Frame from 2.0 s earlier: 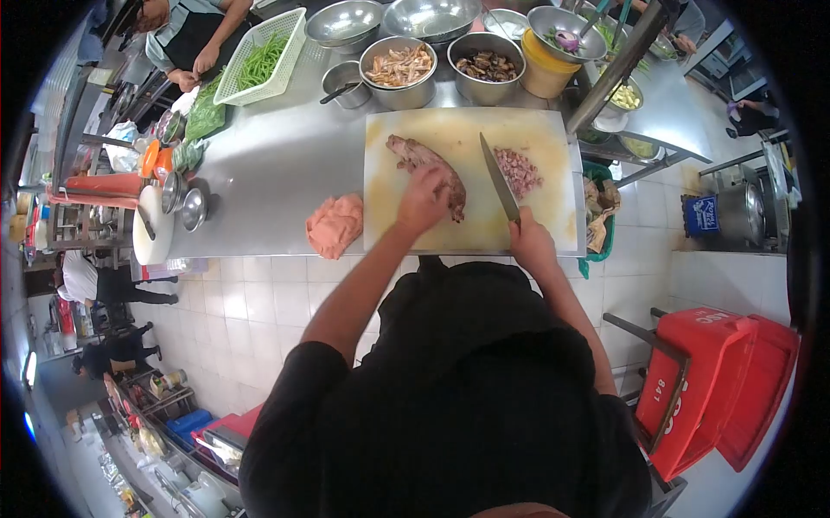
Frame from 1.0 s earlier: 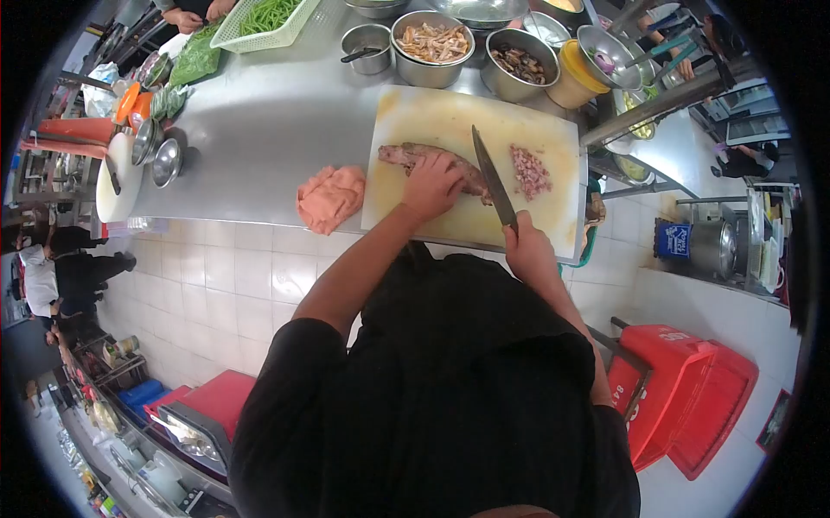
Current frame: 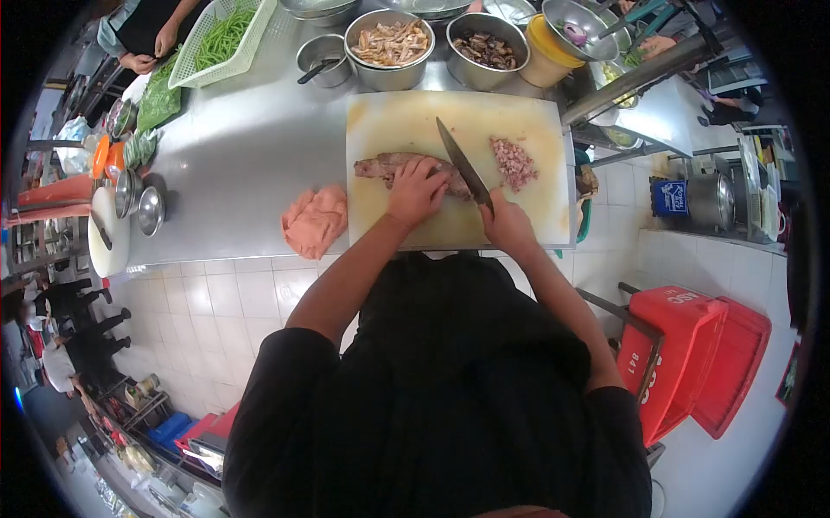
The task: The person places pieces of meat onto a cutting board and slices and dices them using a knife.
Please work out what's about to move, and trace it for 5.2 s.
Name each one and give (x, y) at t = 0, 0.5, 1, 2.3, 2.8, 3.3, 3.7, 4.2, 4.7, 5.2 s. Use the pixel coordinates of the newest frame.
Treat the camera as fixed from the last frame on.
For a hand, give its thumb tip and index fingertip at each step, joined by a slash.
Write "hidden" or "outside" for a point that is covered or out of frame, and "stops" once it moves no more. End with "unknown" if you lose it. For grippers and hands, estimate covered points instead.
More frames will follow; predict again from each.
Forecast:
chef's knife: (469, 175) (471, 183) (464, 168) (459, 177) (450, 166) (459, 181) (458, 178) (451, 174) (452, 170) (446, 159)
left hand: (442, 186)/(448, 173) (441, 189)/(445, 177) (444, 187)/(446, 174) (439, 187)/(441, 175) (438, 183)/(440, 172) stops
right hand: (484, 206)/(495, 201) (487, 222)/(498, 214) (476, 202)/(487, 196) (473, 215)/(485, 206) (462, 202)/(472, 196) (469, 218)/(480, 208) (471, 211)/(481, 199) (470, 214)/(465, 173) (473, 202)/(465, 160) (459, 200)/(461, 162)

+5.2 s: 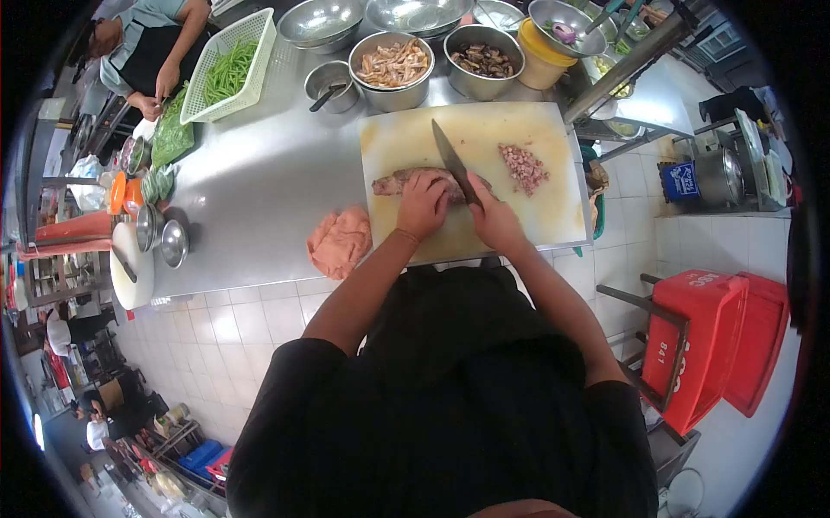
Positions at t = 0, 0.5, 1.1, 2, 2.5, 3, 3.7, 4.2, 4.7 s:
chef's knife: (459, 171) (461, 184) (456, 169) (514, 194) stops
large piece of meat: (427, 183) (420, 184) (420, 180) (404, 154) (403, 137) stops
small fatty slab of meat: hidden hidden hidden (463, 182) (463, 182) (459, 189) (444, 190) (408, 207) (404, 207)
left hand: (447, 195)/(449, 184) (443, 197)/(444, 186) (444, 193)/(447, 182) (409, 164)/(413, 148) (447, 176)/(461, 159) (450, 194)/(462, 182) (432, 195)/(441, 185) (397, 218)/(405, 203) (465, 192)/(478, 177)
right hand: (476, 209)/(474, 172) (480, 221)/(473, 181) (472, 207)/(474, 167) (522, 238)/(533, 201) (520, 238)/(532, 202) (524, 236)/(532, 197) (527, 232)/(531, 193) stops

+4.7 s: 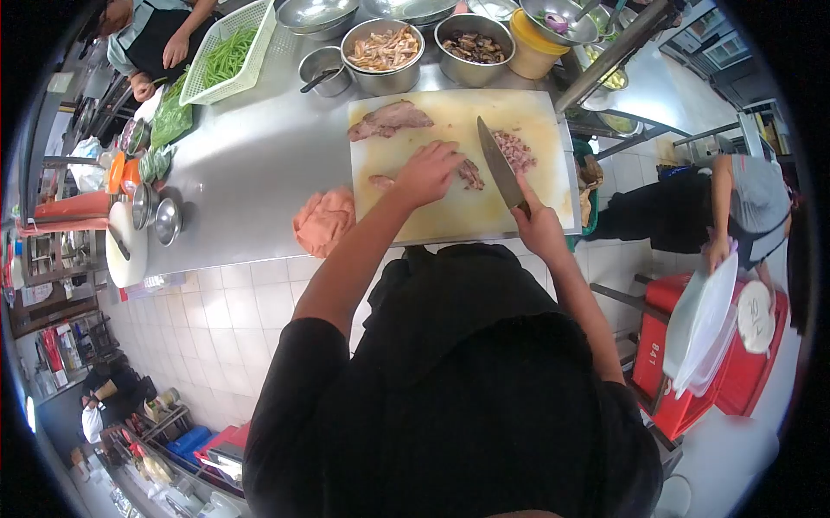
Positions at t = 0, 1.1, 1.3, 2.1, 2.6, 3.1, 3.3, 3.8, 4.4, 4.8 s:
chef's knife: (503, 174) (483, 172) (481, 173) (496, 179) (485, 187) (475, 186) (475, 179) (471, 188) (484, 174) (483, 187)
bunch of cut meat strips: (468, 172) (469, 178) (470, 179) (474, 177) (466, 184) (463, 187) (465, 185) (450, 179) (463, 181) (459, 183)
left hand: (448, 173)/(462, 158) (464, 176)/(467, 168) (464, 175)/(468, 167) (464, 170)/(466, 168) (460, 181)/(461, 177) (459, 178)/(459, 177) (460, 178)/(460, 176) (437, 185)/(439, 176) (452, 186)/(450, 178) (451, 186)/(455, 177)
right hand: (515, 211)/(521, 172) (500, 218)/(500, 178) (498, 215)/(497, 174) (512, 221)/(515, 184) (504, 227)/(501, 187) (498, 228)/(486, 186) (496, 216)/(490, 175) (491, 225)/(484, 183) (498, 222)/(502, 177) (499, 227)/(500, 187)

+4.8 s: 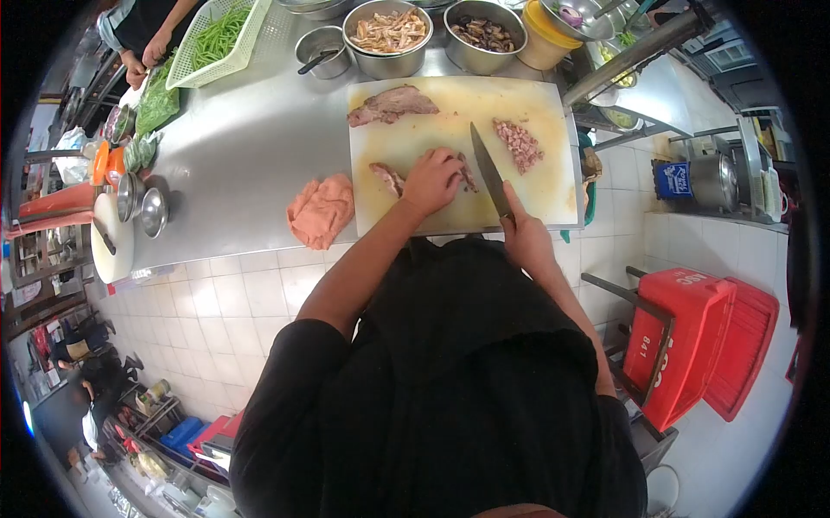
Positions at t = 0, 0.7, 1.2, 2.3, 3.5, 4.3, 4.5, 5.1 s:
chef's knife: (492, 180) (478, 173) (482, 159) (462, 161) (539, 199) (503, 160) (504, 162) (497, 162)
bunch of cut meat strips: (464, 174) (473, 171) (470, 170) (460, 163) (496, 175) (493, 183) stops
left hand: (457, 178)/(461, 168) (462, 174)/(463, 166) (461, 172)/(462, 164) (447, 168)/(451, 160) (495, 185)/(499, 167) (495, 195)/(494, 178) stops
right hand: (506, 221)/(509, 181) (496, 215)/(493, 172) (494, 198)/(494, 154) (484, 201)/(472, 157) (547, 240)/(552, 202) (522, 187)/(511, 150) (524, 188)/(513, 149) (515, 197)/(508, 158)

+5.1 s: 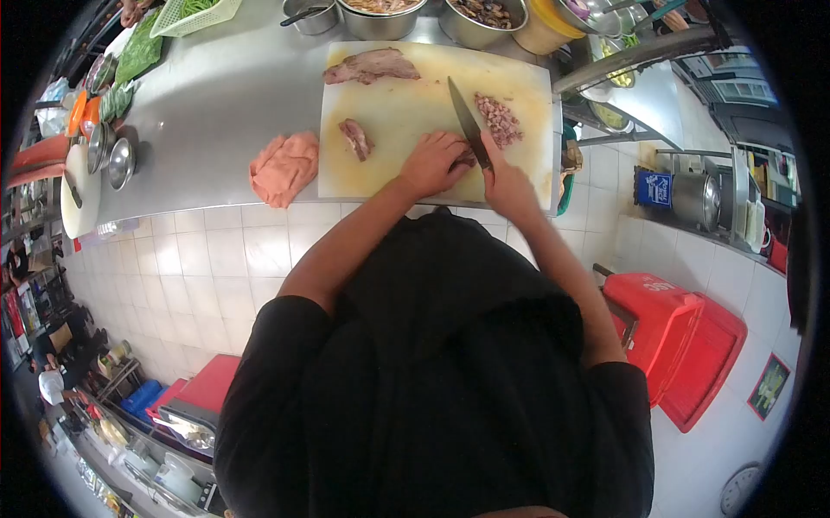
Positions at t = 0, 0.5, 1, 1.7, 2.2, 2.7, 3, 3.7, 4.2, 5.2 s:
chef's knife: (473, 135) (473, 141) (476, 139) (472, 129) (469, 147) (462, 141) (463, 147) (454, 140) stops
left hand: (466, 170)/(467, 148) (464, 170)/(465, 151) (462, 168)/(464, 149) (460, 167)/(462, 149) (457, 167)/(458, 155) (454, 163)/(454, 150) (453, 162)/(453, 151) (444, 158)/(445, 153) (441, 156)/(442, 150) (440, 154)/(440, 147)
right hand: (487, 173)/(486, 133) (487, 177)/(485, 135) (491, 170)/(488, 130) (484, 172)/(487, 130) (486, 183)/(483, 141) (481, 174)/(476, 134) (481, 183)/(477, 140) (465, 183)/(468, 141) (468, 181)/(466, 139) (475, 180)/(468, 138)

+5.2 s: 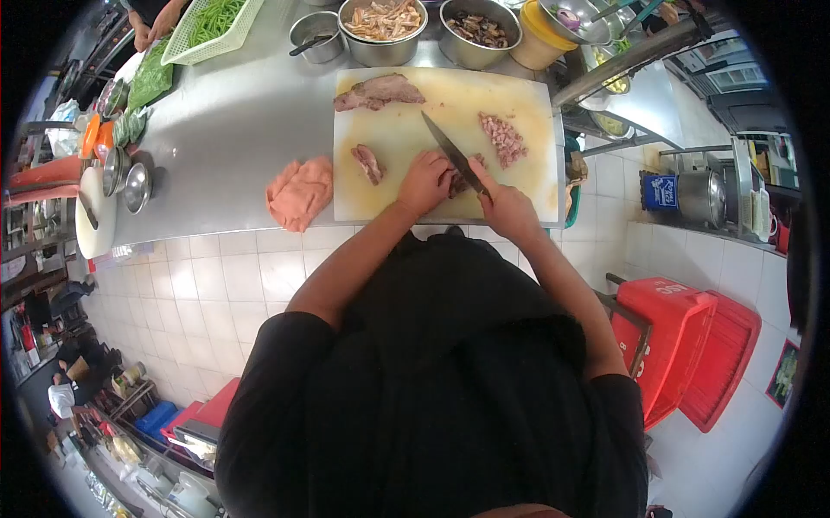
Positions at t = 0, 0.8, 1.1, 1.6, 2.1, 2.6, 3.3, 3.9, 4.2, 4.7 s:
chef's knife: (462, 163) (464, 167) (455, 177) (448, 176) (463, 174) (444, 175) (434, 184) (493, 154) (472, 178) (478, 183)
bunch of cut meat strips: (463, 176) (463, 172) (467, 167) (464, 167) (460, 172) (463, 168) (461, 167) (491, 156) stops
left hand: (449, 174)/(449, 168) (446, 175)/(447, 171) (444, 178)/(443, 176) (432, 186)/(434, 177) (439, 195)/(439, 185) (430, 195)/(432, 188) (340, 179)/(337, 166) (329, 175)/(326, 165) (359, 169)/(367, 158) (365, 185)/(365, 177)
right hand: (483, 198)/(475, 158) (486, 209)/(477, 167) (478, 221)/(468, 180) (470, 216)/(462, 175) (481, 220)/(481, 179) (465, 218)/(460, 179) (447, 232)/(454, 192) (508, 197)/(512, 159) (487, 221)/(494, 180) (493, 224)/(499, 186)

